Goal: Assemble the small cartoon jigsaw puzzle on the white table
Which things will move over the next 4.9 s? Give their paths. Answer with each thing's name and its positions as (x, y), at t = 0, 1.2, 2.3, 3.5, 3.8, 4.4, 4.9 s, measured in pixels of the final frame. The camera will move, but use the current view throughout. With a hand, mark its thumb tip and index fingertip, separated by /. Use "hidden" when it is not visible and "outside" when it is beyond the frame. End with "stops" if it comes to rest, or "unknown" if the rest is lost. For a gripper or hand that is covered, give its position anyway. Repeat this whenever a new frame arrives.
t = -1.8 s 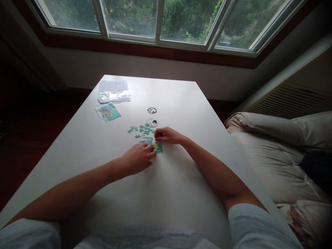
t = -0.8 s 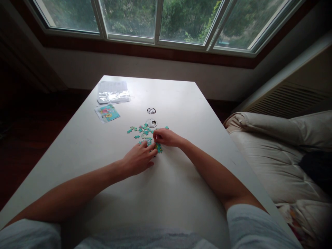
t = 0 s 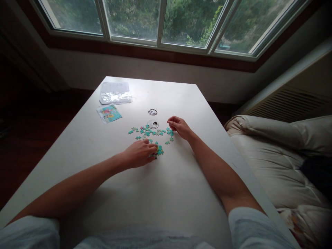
left hand: (155, 159)/(155, 153) (155, 165)/(160, 153) (159, 177)/(161, 165) (159, 176)/(161, 165) (160, 174)/(163, 163) (162, 174)/(167, 162) (162, 173)/(167, 161)
right hand: (168, 122)/(169, 123) (172, 138)/(171, 136) (165, 137)/(162, 135) (164, 138)/(161, 135) (162, 138)/(165, 136) (160, 138)/(159, 137) (156, 140)/(154, 139)

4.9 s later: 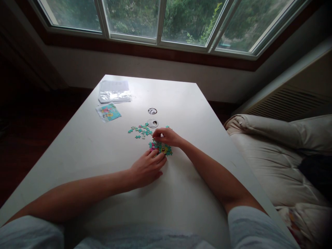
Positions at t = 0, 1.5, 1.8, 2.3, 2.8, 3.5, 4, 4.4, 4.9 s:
partly assembled cartoon puzzle: (160, 148) (161, 149) (162, 149) (162, 150) (162, 150) (158, 144) (152, 141) stops
small teal and yellow puzzle piece: hidden hidden hidden hidden hidden (156, 131) (160, 142) stops
left hand: (162, 172)/(167, 160) (162, 173)/(167, 160) (160, 165)/(164, 153) (156, 158)/(159, 148) (155, 158)/(158, 149) (153, 153)/(153, 145) (148, 149)/(148, 142) stops
right hand: (156, 139)/(153, 139) (155, 139)/(157, 139) (156, 137)/(157, 138) (157, 135)/(154, 133) (155, 136)/(155, 135) (155, 132)/(157, 131) (161, 144)/(162, 144) (161, 148)/(161, 146) (162, 147)/(160, 145)

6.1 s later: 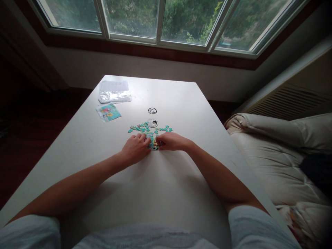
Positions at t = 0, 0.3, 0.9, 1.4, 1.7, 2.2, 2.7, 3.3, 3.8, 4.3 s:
left hand: (148, 149)/(149, 142) (149, 149)/(150, 142) (151, 149)/(152, 142) (148, 136)/(151, 129) (144, 132)/(146, 129) (143, 130)/(146, 125) (142, 127)/(147, 121) (142, 131)/(145, 124) (143, 130)/(145, 125) (141, 127)/(143, 125)
right hand: (161, 149)/(161, 146) (161, 147)/(161, 146) (160, 143)/(160, 143) (158, 130)/(158, 128) (163, 127)/(162, 126) (164, 131)/(163, 129) (165, 130)/(163, 125) (165, 130)/(163, 127) (167, 127)/(165, 124) (163, 125)/(164, 121)

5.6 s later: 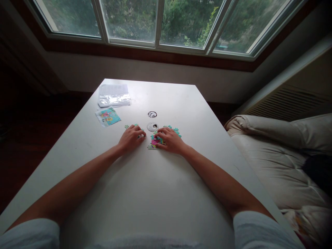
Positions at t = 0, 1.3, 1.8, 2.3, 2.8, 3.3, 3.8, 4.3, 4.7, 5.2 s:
small pale puzzle edge piece: (144, 136) (149, 142) (150, 144) (150, 146) (150, 148) (148, 150) stops
small teal puzzle piece: hidden hidden hidden hidden hidden hidden hidden (137, 133) (142, 132) (144, 137)
left hand: (145, 138)/(146, 137) (148, 144)/(150, 142) (150, 153)/(148, 148) (151, 159)/(150, 149) (152, 159)/(150, 152) (135, 133)/(136, 132) (135, 135)/(136, 132) (136, 134)/(138, 132) (142, 134)/(143, 132) (143, 138)/(146, 138)
right hand: (156, 145)/(155, 137) (160, 140)/(158, 135) (159, 140)/(158, 135) (159, 141)/(157, 137) (159, 142)/(157, 137) (158, 143)/(155, 139) (158, 143)/(155, 139) (157, 144)/(154, 140) (163, 133)/(159, 133) (170, 127)/(168, 129)

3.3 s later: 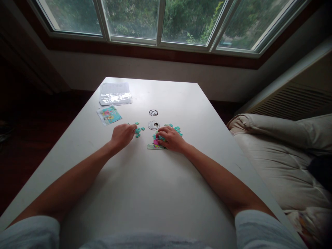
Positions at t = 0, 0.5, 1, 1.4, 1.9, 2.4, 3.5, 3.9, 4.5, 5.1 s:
small teal puzzle piece: hidden hidden (138, 131) (143, 130) (145, 135) (145, 136) (149, 140) hidden hidden hidden
left hand: (136, 131)/(136, 130) (136, 132)/(137, 130) (136, 132)/(138, 130) (143, 132)/(144, 129) (144, 136)/(147, 135) (143, 137)/(146, 135) (148, 141)/(150, 141) (155, 154)/(162, 148) (153, 149)/(158, 145) (155, 154)/(162, 149)
right hand: (158, 141)/(156, 137) (159, 141)/(156, 137) (157, 142)/(154, 138) (164, 131)/(160, 131) (171, 125)/(168, 126) (184, 128)/(182, 129) (172, 128)/(169, 127) (172, 128)/(170, 127) (170, 129)/(169, 129) (171, 131)/(170, 131)

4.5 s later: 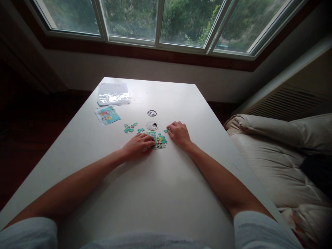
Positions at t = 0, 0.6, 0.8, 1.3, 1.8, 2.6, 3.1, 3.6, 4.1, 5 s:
small teal puzzle edge piece: hidden hidden hidden hidden (165, 134) (162, 140) (161, 142) stops
left hand: (152, 150)/(157, 146) (153, 155)/(160, 150) (153, 155)/(160, 150) (152, 152)/(158, 147) (151, 149)/(156, 145) (151, 150)/(157, 146) (151, 150)/(157, 146) (151, 150)/(157, 145) (151, 150)/(157, 145) (126, 125)/(128, 124)
right hand: (169, 130)/(167, 130) (169, 131)/(168, 132) (169, 130)/(167, 130) (171, 131)/(172, 131) (165, 135)/(167, 134) (163, 141)/(162, 140) (162, 144)/(161, 144) (161, 144)/(161, 142) (162, 143)/(163, 143) (163, 145)/(164, 145)

